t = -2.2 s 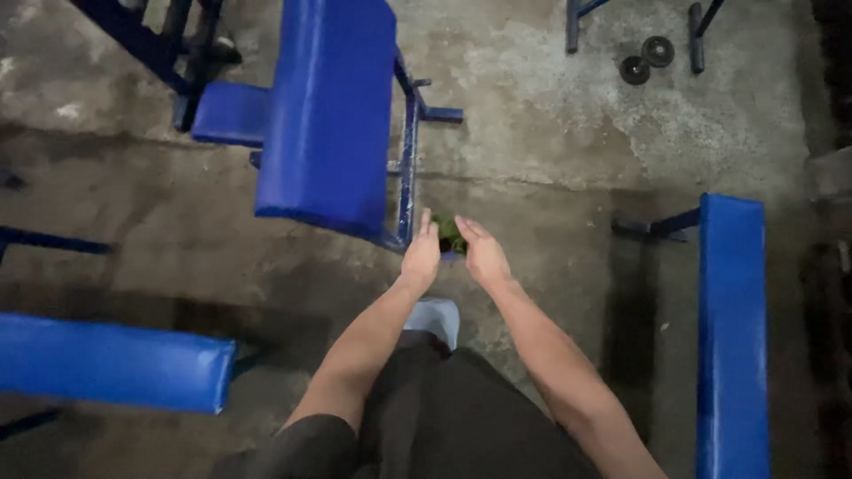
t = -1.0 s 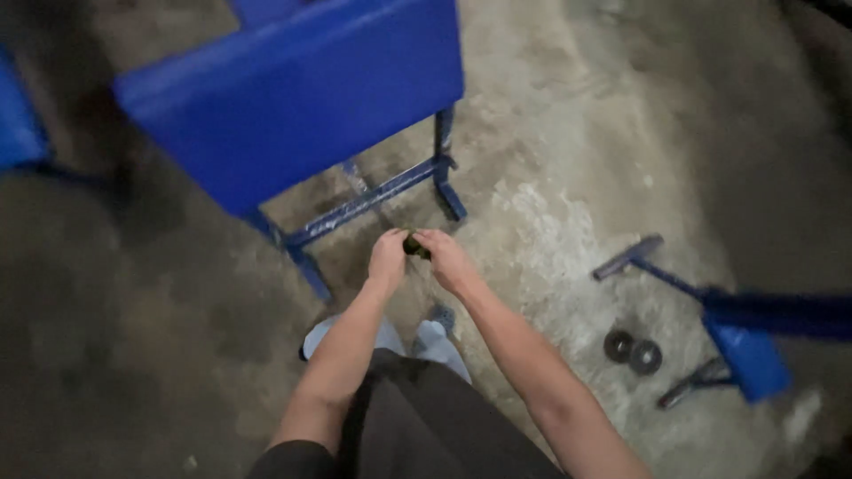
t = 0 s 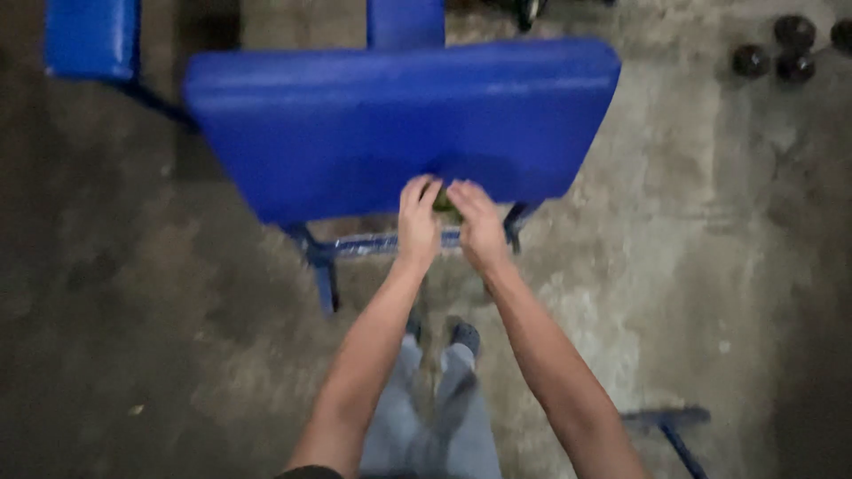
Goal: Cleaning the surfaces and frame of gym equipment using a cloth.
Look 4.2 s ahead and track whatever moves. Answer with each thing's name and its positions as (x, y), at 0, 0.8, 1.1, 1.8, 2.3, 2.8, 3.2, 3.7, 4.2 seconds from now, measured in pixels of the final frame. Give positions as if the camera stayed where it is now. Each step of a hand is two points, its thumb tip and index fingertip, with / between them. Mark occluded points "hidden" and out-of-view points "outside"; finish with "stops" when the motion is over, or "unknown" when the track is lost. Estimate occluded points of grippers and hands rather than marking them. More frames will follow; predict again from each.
green cloth: (446, 201) (513, 83) (517, 66) (554, 55) (540, 47) (566, 49) (571, 46) (578, 34) (499, 52)
left hand: (428, 211)/(436, 182) (492, 119)/(504, 80) (492, 97)/(500, 63) (533, 70)/(546, 29) (522, 65)/(525, 24) (555, 71)/(561, 29) (549, 62)/(548, 28) (551, 61)/(550, 19) (480, 74)/(478, 37)
right hand: (471, 216)/(451, 192) (517, 134)/(514, 87) (542, 103)/(529, 67) (568, 85)/(575, 32) (554, 88)/(564, 35) (568, 84)/(586, 38) (582, 78)/(586, 27) (582, 70)/(593, 18) (510, 77)/(505, 38)

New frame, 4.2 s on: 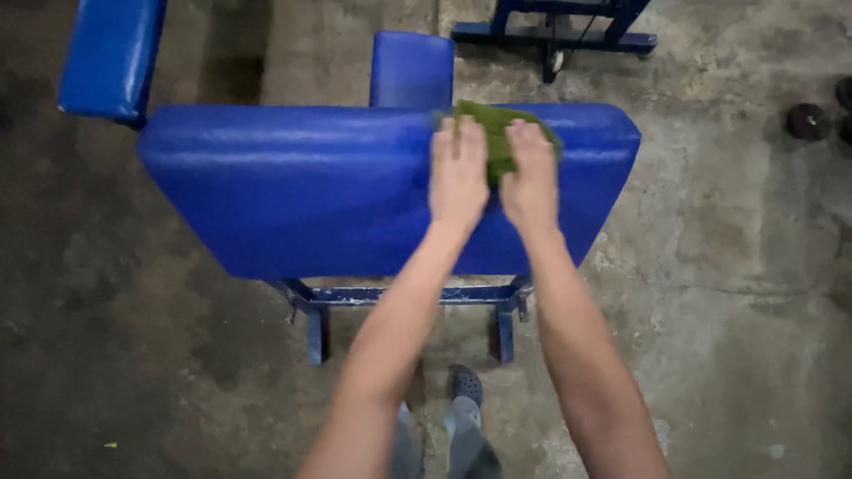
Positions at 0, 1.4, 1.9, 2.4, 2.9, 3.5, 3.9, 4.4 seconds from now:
green cloth: (497, 142) (415, 159) (349, 167) (369, 170) (333, 161) (300, 140) (278, 141) (276, 139)
left hand: (473, 164)/(472, 125) (391, 186)/(398, 147) (328, 188)/(327, 147) (346, 189)/(355, 152) (316, 178)/(318, 141) (288, 155)/(286, 121) (245, 164)/(253, 122) (238, 158)/(245, 119)
right hand: (508, 170)/(503, 129) (442, 201)/(434, 148) (370, 204)/(352, 150) (387, 207)/(374, 155) (359, 194)/(332, 147) (326, 169)/(308, 125) (306, 165)/(291, 114) (307, 171)/(289, 116)

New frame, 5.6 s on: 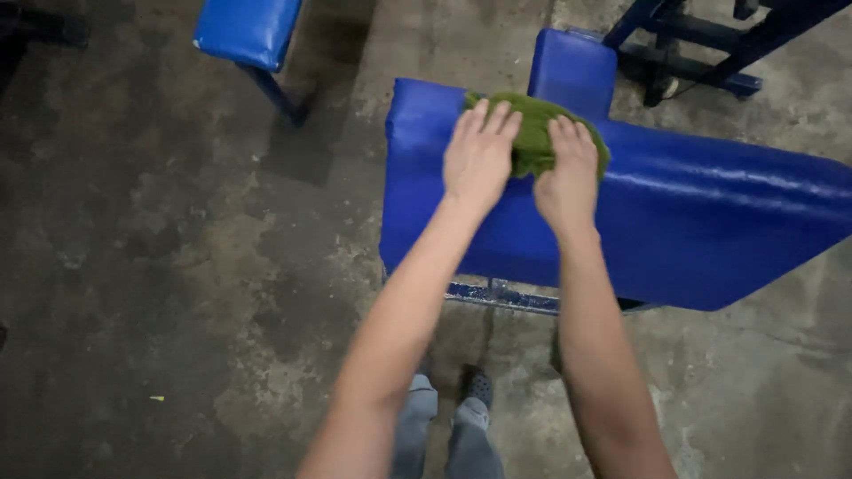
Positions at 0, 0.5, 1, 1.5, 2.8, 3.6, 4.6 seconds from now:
green cloth: (535, 134) (505, 130) (500, 118) (548, 135) (479, 169) (460, 144) (473, 147)
left hand: (504, 141)/(515, 114) (487, 139)/(487, 110) (474, 133)/(478, 94) (508, 150)/(528, 113) (434, 188)/(447, 149) (441, 154)/(435, 115) (440, 160)/(449, 122)
right hand: (555, 171)/(555, 124) (537, 159)/(525, 118) (536, 151)/(516, 103) (567, 158)/(556, 112) (460, 200)/(474, 162) (444, 163)/(457, 120) (465, 165)/(484, 128)

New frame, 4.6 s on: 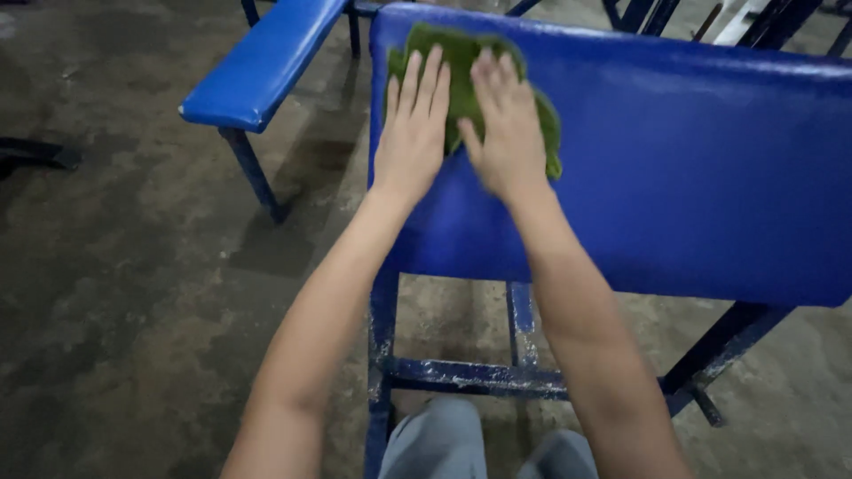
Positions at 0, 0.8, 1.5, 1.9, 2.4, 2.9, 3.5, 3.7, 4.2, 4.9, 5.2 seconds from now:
green cloth: (470, 93) (514, 124) (556, 134) (574, 128) (595, 125) (605, 137) (646, 154) (652, 167) (691, 186) (766, 132) (758, 202)
left hand: (435, 119)/(442, 61) (481, 143)/(486, 87) (527, 158)/(535, 105) (547, 149)/(556, 97) (560, 145)/(571, 89) (571, 157)/(585, 102) (613, 171)/(632, 118) (612, 191)/(635, 139) (653, 209)/(684, 161) (721, 157)/(758, 105) (721, 217)/(756, 171)
right hand: (464, 124)/(479, 63) (510, 147)/(531, 82) (554, 156)/(572, 99) (569, 147)/(596, 86) (589, 138)/(616, 75) (603, 154)/(633, 94) (638, 166)/(672, 107) (641, 183)/(666, 131) (683, 205)/(710, 151) (757, 148)/(818, 91) (748, 217)/(794, 165)

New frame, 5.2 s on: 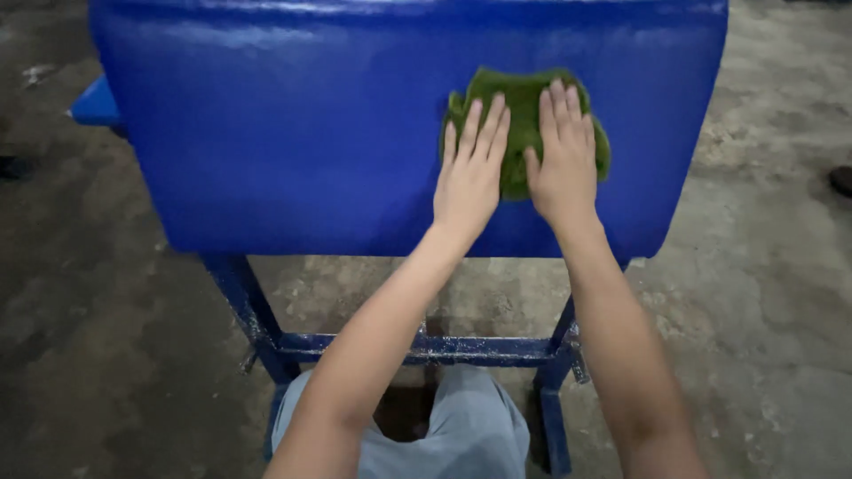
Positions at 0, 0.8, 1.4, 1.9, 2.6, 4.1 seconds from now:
green cloth: (523, 133) (603, 85) (626, 69) (617, 122) (594, 145) (547, 196)
left hand: (491, 151)/(502, 99) (566, 112)/(588, 59) (602, 95)/(623, 40) (596, 145)/(616, 97) (569, 166)/(589, 118) (508, 224)/(532, 185)
right hand: (531, 152)/(548, 92) (609, 104)/(641, 44) (638, 84)/(680, 22) (628, 138)/(669, 87) (609, 161)/(637, 109) (547, 212)/(571, 162)

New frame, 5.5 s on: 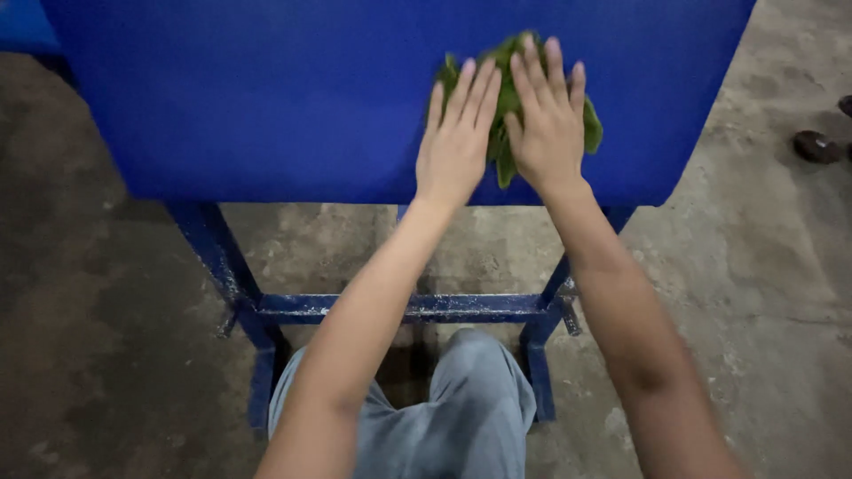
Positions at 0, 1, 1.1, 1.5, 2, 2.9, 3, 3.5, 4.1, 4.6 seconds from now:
green cloth: (514, 109) (464, 149) (464, 104) (429, 131) (407, 118) (387, 96) (375, 61) (350, 87) (324, 78) (315, 129)
left hand: (476, 134)/(492, 78) (417, 166)/(447, 130) (422, 124)/(442, 72) (405, 157)/(418, 117) (380, 142)/(394, 100) (357, 113)/(370, 69) (353, 85)/(364, 36) (319, 106)/(326, 58) (288, 94)/(301, 53) (284, 160)/(296, 113)
right hand: (507, 119)/(512, 63) (469, 157)/(464, 109) (462, 107)/(464, 52) (440, 143)/(435, 98) (420, 129)/(412, 80) (401, 99)/(389, 51) (389, 71)/(373, 13) (360, 85)/(342, 38) (325, 84)/(317, 30) (331, 142)/(316, 99)

